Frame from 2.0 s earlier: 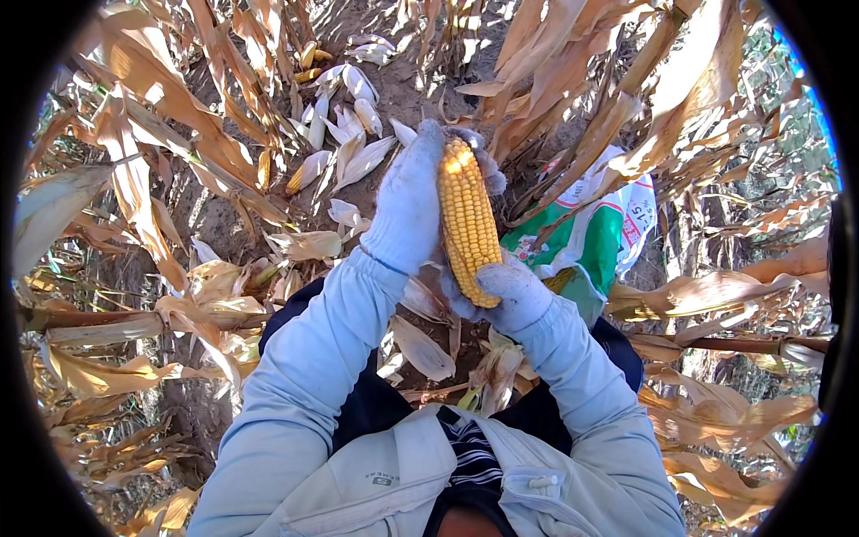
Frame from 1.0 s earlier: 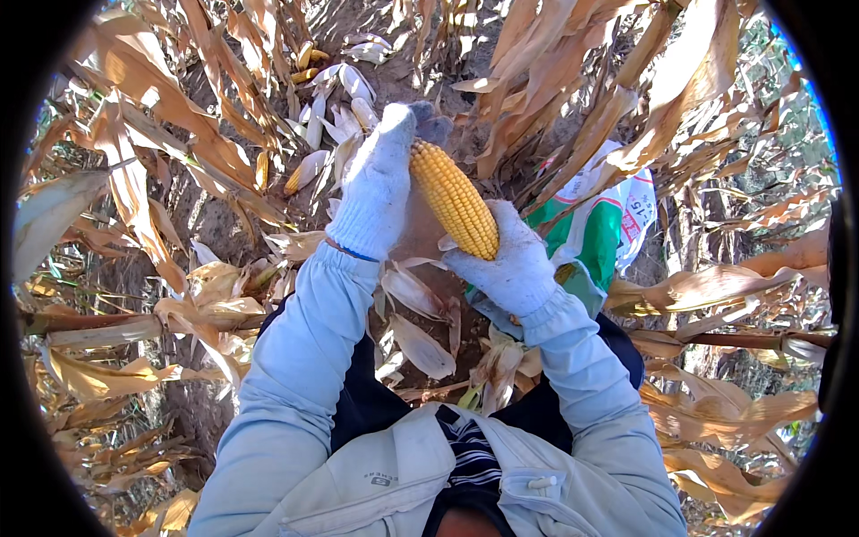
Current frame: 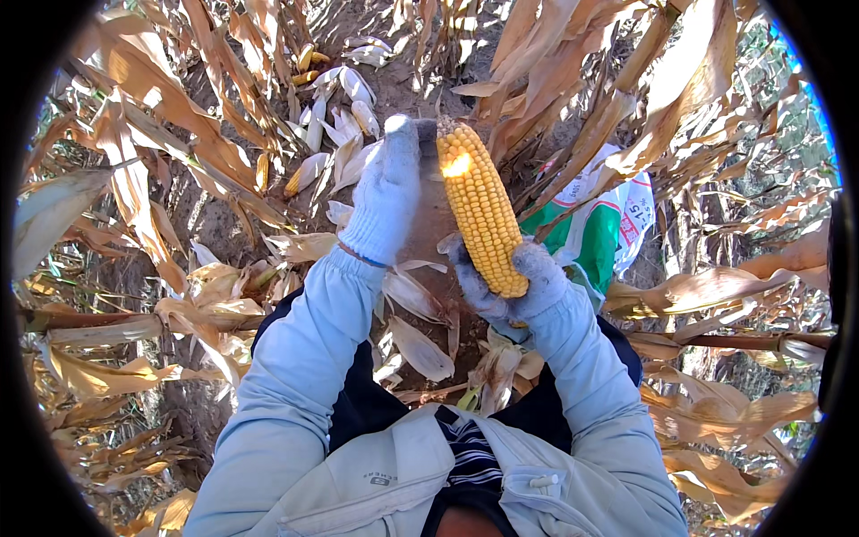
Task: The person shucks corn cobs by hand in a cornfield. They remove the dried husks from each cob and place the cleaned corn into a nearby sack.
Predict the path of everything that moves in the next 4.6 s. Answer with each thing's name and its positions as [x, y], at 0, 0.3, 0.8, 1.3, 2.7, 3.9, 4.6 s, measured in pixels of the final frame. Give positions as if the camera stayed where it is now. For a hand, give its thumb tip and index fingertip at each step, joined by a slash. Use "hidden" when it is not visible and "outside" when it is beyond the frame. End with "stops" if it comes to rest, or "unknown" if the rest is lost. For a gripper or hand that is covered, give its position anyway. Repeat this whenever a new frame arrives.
long yellow corn cob: [482, 209] [476, 209] [492, 193] [469, 203] [433, 208] [392, 176] [444, 207]
left hand: [417, 135]/[435, 134] [461, 164]/[448, 159] [417, 197]/[402, 187] [440, 163]/[434, 161] [413, 137]/[429, 141] [348, 90]/[368, 97] [412, 128]/[445, 138]
right hand: [518, 250]/[462, 246] [491, 245]/[462, 232] [515, 219]/[473, 221] [474, 243]/[457, 224] [511, 197]/[509, 174] [491, 209]/[460, 197] [467, 239]/[446, 215]

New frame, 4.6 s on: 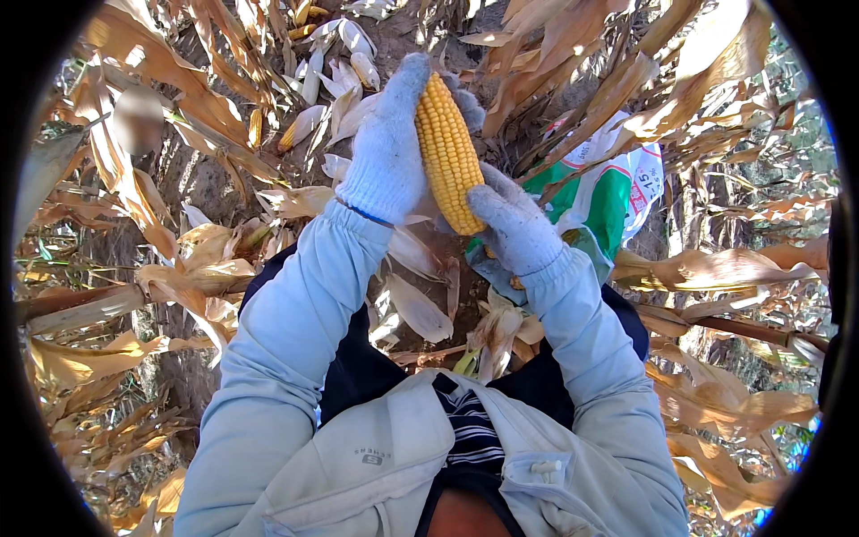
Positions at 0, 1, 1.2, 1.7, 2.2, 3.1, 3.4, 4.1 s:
long yellow corn cob: [448, 154] [476, 156] [465, 175] [415, 134] [441, 172] [547, 259] [553, 232] hidden
left hand: [416, 66]/[451, 80] [370, 54]/[417, 68] [424, 66]/[453, 90] [339, 50]/[382, 65] [408, 57]/[453, 94] [307, 45]/[329, 42] [279, 44]/[301, 42] [195, 74]/[211, 67]
right hand: [474, 190]/[449, 165] [514, 174]/[460, 177] [504, 172]/[451, 189] [435, 243]/[429, 214] [443, 238]/[426, 194] [535, 258]/[525, 271] [553, 218]/[544, 229] [538, 249]/[535, 251]

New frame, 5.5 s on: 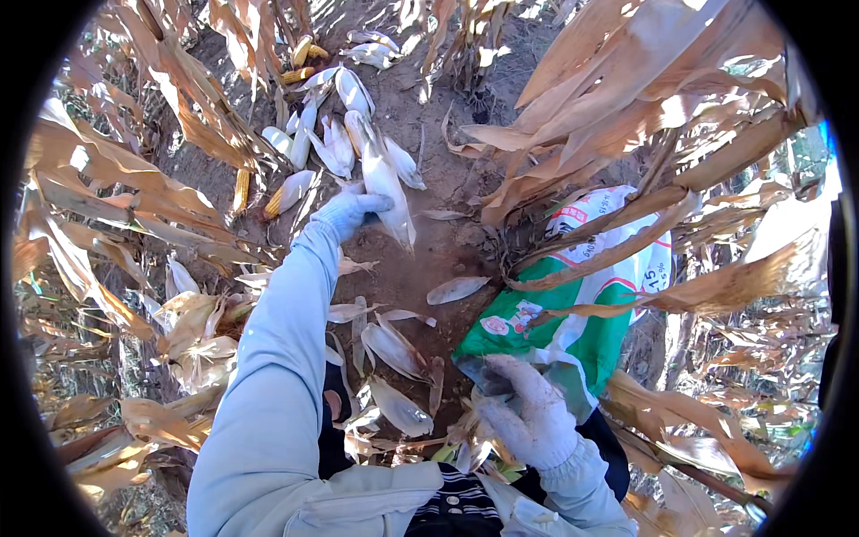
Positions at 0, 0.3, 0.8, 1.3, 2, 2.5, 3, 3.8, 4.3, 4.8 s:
short yellow corn cob: [385, 191] [481, 234] [475, 315] [469, 292] [471, 295] [558, 318] [505, 301] [468, 327] [465, 330] [486, 337]
left hand: [389, 202]/[390, 191] [468, 314]/[489, 254] [424, 264]/[429, 234] [414, 239]/[438, 221] [433, 269]/[443, 244] [404, 264]/[438, 274] [390, 274]/[374, 223] [448, 295]/[483, 295] [416, 272]/[460, 279] [416, 292]/[457, 296]
right hand: [487, 408]/[496, 362] [532, 392]/[565, 321] [488, 409]/[534, 342] [458, 371]/[517, 309] [460, 352]/[505, 291] [555, 300]/[525, 272] [460, 351]/[485, 298] [449, 372]/[480, 321] [447, 373]/[489, 314] [451, 362]/[505, 297]

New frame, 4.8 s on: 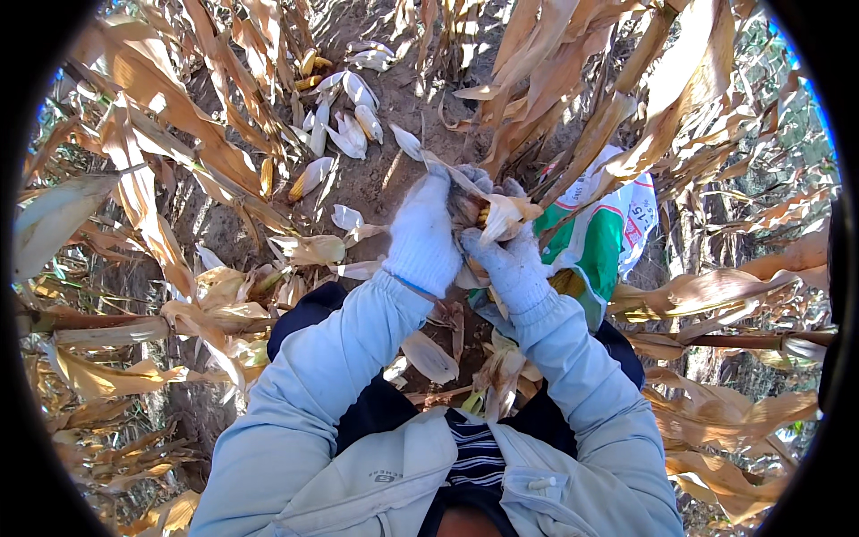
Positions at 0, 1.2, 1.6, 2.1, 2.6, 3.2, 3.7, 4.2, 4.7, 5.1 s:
short yellow corn cob: [493, 215] [518, 200] [488, 214] [481, 211] [374, 128] [460, 198] [450, 211] [461, 223] [471, 210] [460, 229]
dried corn husk bunch: hidden [450, 225] [442, 284] [463, 278] [439, 254] [434, 317] stops
left hand: [437, 166]/[466, 170] [351, 121]/[350, 112] [497, 219]/[479, 177] [484, 190]/[480, 167] [343, 120]/[342, 96] [438, 168]/[453, 142] [480, 188]/[432, 162] [433, 147]/[462, 160] [493, 214]/[446, 162] [448, 160]/[460, 174]
right hand: [468, 238]/[503, 191] [498, 216]/[519, 180] [474, 239]/[489, 194] [514, 203]/[507, 189] [472, 252]/[473, 231] [493, 216]/[453, 201] [441, 254]/[472, 205] [447, 277]/[444, 221] [452, 259]/[479, 217] [440, 279]/[455, 227]

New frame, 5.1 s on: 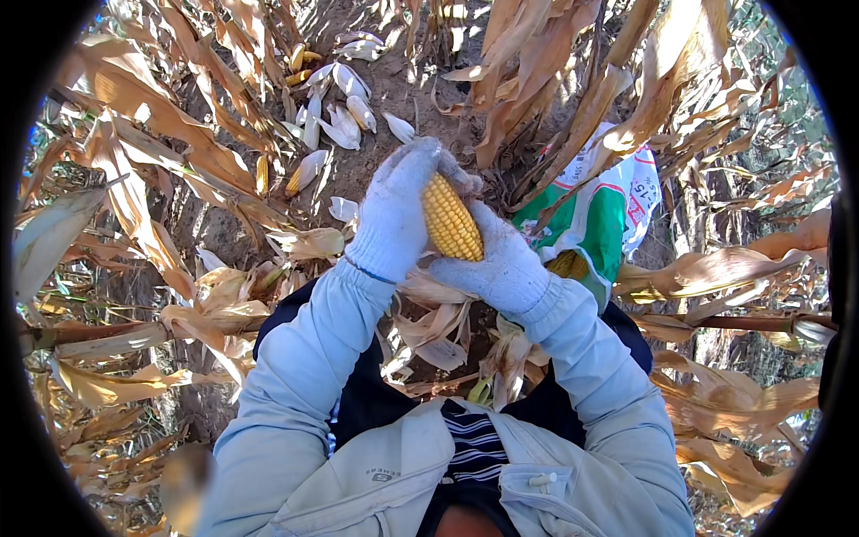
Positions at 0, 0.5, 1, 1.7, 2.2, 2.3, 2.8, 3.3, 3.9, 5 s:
short yellow corn cob: [450, 215] [448, 221] [456, 208] [494, 191] [501, 192] [497, 195] [459, 209] [458, 214] [476, 204] [508, 190]
left hand: [431, 145]/[446, 158] [349, 110]/[377, 117] [473, 210]/[436, 152] [400, 146]/[396, 135] [382, 138]/[375, 116] [372, 130]/[378, 117] [477, 184]/[452, 153] [422, 143]/[453, 156] [482, 185]/[450, 144] [424, 138]/[423, 133]
right hand: [432, 268]/[446, 213] [457, 273]/[436, 230] [446, 259]/[473, 199] [515, 203]/[474, 195] [537, 185]/[486, 198] [531, 189]/[480, 201] [485, 207]/[461, 199] [463, 240]/[460, 207] [507, 194]/[464, 203] [556, 181]/[482, 220]

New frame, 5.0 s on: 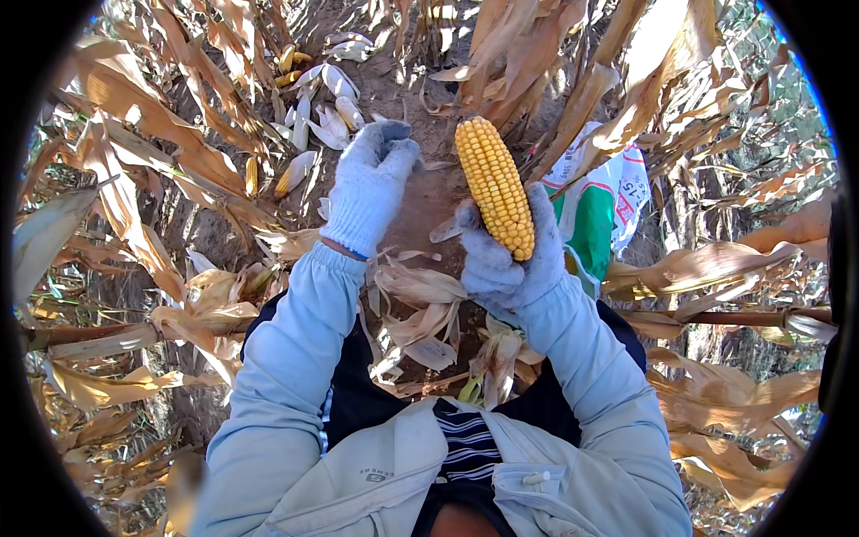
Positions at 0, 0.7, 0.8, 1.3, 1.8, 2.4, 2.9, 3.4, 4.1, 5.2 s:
short yellow corn cob: [495, 188] [412, 149] [406, 146] [434, 182] [455, 165] [490, 211] [486, 229] [498, 230] [486, 237] [487, 233]
left hand: [412, 137]/[411, 132] [367, 122]/[388, 120] [361, 119]/[384, 115] [437, 146]/[433, 140] [474, 192]/[443, 163] [479, 204]/[467, 186] [465, 178]/[446, 176] [462, 171]/[455, 175] [479, 179]/[465, 185] [472, 193]/[452, 193]
right hand: [543, 178]/[469, 217] [430, 323]/[418, 299] [444, 323]/[434, 303] [451, 225]/[442, 195] [482, 200]/[473, 184] [500, 200]/[480, 187] [504, 205]/[464, 204] [516, 205]/[468, 210] [485, 226]/[459, 201] [480, 222]/[467, 200]

